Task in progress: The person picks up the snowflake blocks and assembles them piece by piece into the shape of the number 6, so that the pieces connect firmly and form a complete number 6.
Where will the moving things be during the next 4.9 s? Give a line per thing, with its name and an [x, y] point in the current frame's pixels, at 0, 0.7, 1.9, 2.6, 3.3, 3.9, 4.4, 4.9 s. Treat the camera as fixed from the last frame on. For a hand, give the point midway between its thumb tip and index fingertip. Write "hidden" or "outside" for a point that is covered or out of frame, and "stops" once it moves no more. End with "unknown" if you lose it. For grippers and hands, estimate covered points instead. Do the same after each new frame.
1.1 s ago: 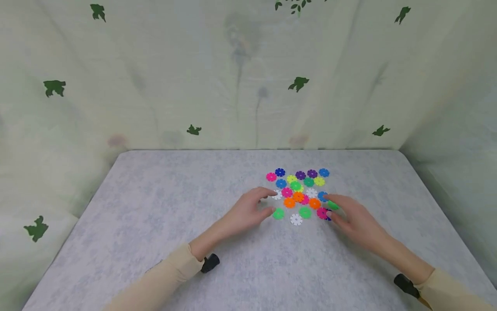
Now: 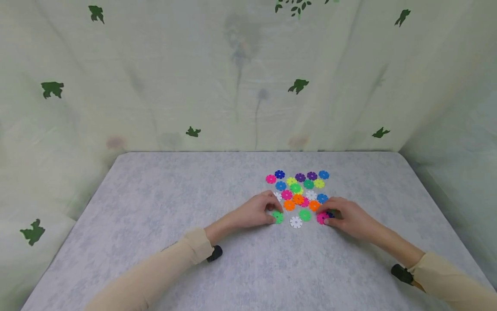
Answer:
green snowflake block: [278, 218] [267, 217] [260, 219] [264, 225] [265, 230] [265, 232] stops
pink snowflake block: [322, 219] [319, 219] [281, 217] [273, 223] stops
left hand: [272, 217] [260, 215] [253, 214] [257, 220] [257, 226] [263, 228] stops
right hand: [313, 219] [310, 218] [276, 215] [268, 225] [268, 230] [268, 227] [305, 210] [306, 207]

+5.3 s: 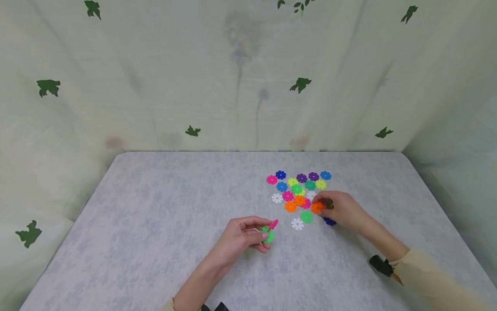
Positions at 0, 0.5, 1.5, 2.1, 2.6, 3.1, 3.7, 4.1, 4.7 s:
green snowflake block: [268, 234] [269, 235] [268, 237] [269, 240] [268, 251] [268, 250] [271, 250] [270, 253] [271, 254]
pink snowflake block: [273, 225] [273, 225] [275, 231] [275, 233] [271, 241] [268, 239] [269, 239] stops
orange snowflake block: [318, 208] [314, 213] [286, 222] [283, 225] [274, 229] [268, 227] stops
white snowflake block: [297, 224] [297, 224] [297, 224] [297, 224] [297, 224] [297, 224] [297, 224] [297, 225] [288, 220]
right hand: [308, 209] [304, 212] [278, 222] [273, 222] [269, 229] [287, 221] [289, 225] [287, 224] [279, 219]

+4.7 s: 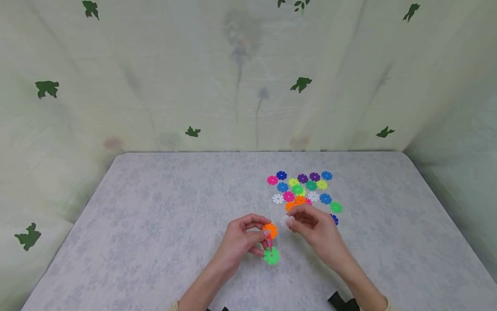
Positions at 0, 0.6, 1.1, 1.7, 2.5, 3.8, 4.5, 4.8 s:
green snowflake block: [272, 256] [272, 259] [268, 264] [273, 256] [271, 257] [270, 264] [283, 277] [284, 278]
pink snowflake block: [270, 244] [271, 246] [268, 251] [268, 244] [267, 244] [268, 250] [278, 267] [277, 269]
orange snowflake block: [270, 232] [273, 234] [272, 239] [268, 232] [268, 232] [270, 239] [271, 253] [270, 256]
white snowflake block: [289, 221] [279, 225] [276, 230] [272, 222] [272, 221] [275, 230] [275, 241] [272, 243]
green snowflake block: [308, 217] [308, 217] [308, 217] [309, 218] [309, 219] [285, 222] [277, 229] [274, 231]
right hand: [280, 220] [275, 224] [271, 228] [289, 217] [300, 221] [278, 218] [270, 225] [268, 226]

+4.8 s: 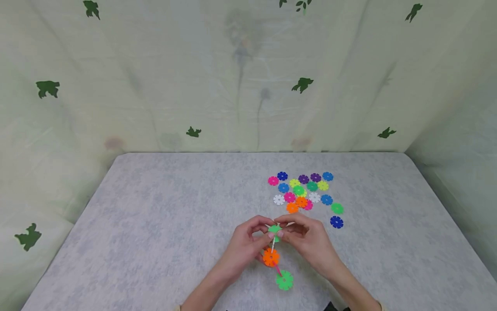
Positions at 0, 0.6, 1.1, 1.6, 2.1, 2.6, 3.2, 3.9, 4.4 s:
green snowflake block: [285, 280] [290, 270] [291, 273] [288, 275] [290, 272] [289, 275] [287, 279] [275, 283] [276, 286]
dark blue snowflake block: [336, 222] [336, 222] [336, 222] [337, 224] [327, 221] [302, 218] [285, 225] [280, 227] [278, 230]
right hand: [269, 227] [296, 228] [327, 217] [329, 223] [318, 221] [294, 217] [278, 224] [273, 225] [271, 230]

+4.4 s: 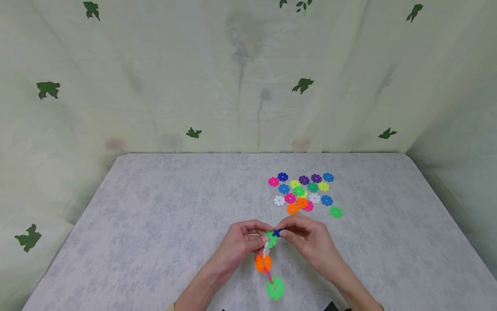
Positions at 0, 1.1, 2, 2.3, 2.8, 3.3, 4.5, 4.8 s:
green snowflake block: [276, 288] [292, 267] [291, 269] [289, 268] [288, 273] [289, 285] [306, 279] [306, 275]
pink snowflake block: [269, 276] [281, 261] [281, 263] [278, 262] [278, 265] [279, 275] [295, 277] [295, 274]
orange snowflake block: [263, 263] [270, 254] [270, 255] [268, 254] [267, 257] [270, 265] [283, 275] [283, 271]
white snowflake block: [266, 250] [266, 242] [266, 242] [264, 241] [265, 244] [269, 252] [277, 266] [276, 263]
green snowflake block: [270, 239] [266, 230] [265, 232] [263, 231] [265, 233] [270, 240] [269, 255] [269, 252]
dark blue snowflake block: [277, 232] [269, 220] [269, 221] [267, 220] [269, 223] [277, 229] [271, 243] [271, 241]
green snowflake block: [336, 212] [336, 212] [334, 213] [323, 214] [300, 218] [291, 221] [275, 230] [274, 230]
left hand: [264, 235] [259, 226] [260, 226] [258, 225] [260, 228] [266, 235] [266, 231] [264, 231]
right hand: [271, 231] [318, 214] [325, 213] [314, 213] [292, 214] [282, 217] [269, 229] [282, 221]

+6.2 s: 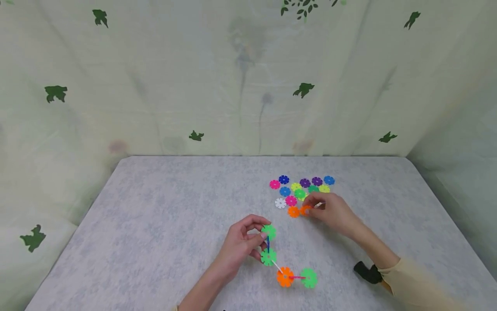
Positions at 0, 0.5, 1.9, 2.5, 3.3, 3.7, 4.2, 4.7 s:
green snowflake block: [309, 278] [310, 281] [304, 302] [312, 282] stops
pink snowflake block: [297, 277] [299, 280] [291, 298] [300, 282] stops
orange snowflake block: [286, 277] [286, 279] [279, 294] [287, 282] stops
white snowflake block: [277, 268] [278, 269] [273, 279] [278, 271] stops
green snowflake block: [269, 257] [269, 259] [266, 267] [269, 262] stops
green snowflake block: [269, 232] [269, 234] [273, 243] [268, 237] stops
orange snowflake block: [305, 209] [301, 223] [280, 236] [277, 228] stops
light blue snowflake block: [327, 202] [327, 202] [327, 202] [327, 202] [327, 202] [328, 203] [324, 207] [306, 211]
left hand: [262, 229] [263, 230] [268, 239] [266, 233] stops
right hand: [297, 211] [291, 222] [273, 236] [293, 222] [320, 202] [320, 203] [315, 208] [297, 211]

